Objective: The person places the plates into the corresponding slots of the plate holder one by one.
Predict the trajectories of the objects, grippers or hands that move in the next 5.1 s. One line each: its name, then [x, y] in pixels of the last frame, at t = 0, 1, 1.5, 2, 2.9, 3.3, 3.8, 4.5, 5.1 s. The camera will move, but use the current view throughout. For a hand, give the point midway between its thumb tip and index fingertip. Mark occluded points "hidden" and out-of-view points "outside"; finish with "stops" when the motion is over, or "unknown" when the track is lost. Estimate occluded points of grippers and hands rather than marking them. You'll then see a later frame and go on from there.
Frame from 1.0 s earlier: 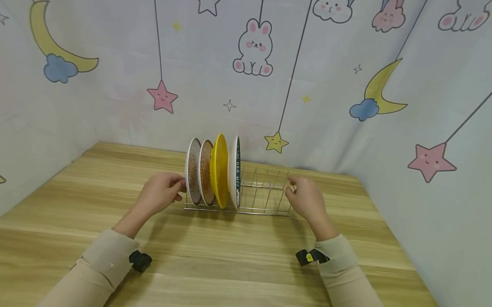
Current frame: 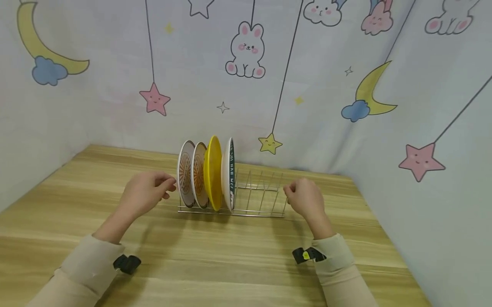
wire plate rack with four plates: [231, 197] [228, 198] [222, 199] [215, 199] [209, 203] [206, 204] [203, 205] [202, 206] [198, 208]
left hand: [173, 181] [189, 170] [209, 176] [223, 188] [231, 202] [231, 205] [232, 207] [234, 212] [233, 215]
right hand: [282, 194] [279, 196] [275, 198] [266, 203] [256, 215] [253, 217] [250, 220] [247, 223] [241, 228]

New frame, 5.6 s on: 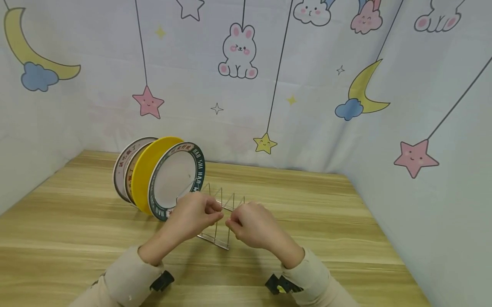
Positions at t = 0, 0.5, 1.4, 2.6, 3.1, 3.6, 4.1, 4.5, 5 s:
wire plate rack with four plates: [185, 206] [185, 205] [185, 207] [187, 208] [193, 206] [207, 203] [218, 202] [224, 200] [224, 200]
left hand: [219, 214] [217, 216] [216, 223] [216, 224] [213, 223] [210, 218] [208, 213] [208, 208] [207, 207]
right hand: [229, 227] [233, 221] [245, 201] [239, 210] [239, 214] [240, 219] [238, 222] [234, 224] [233, 224]

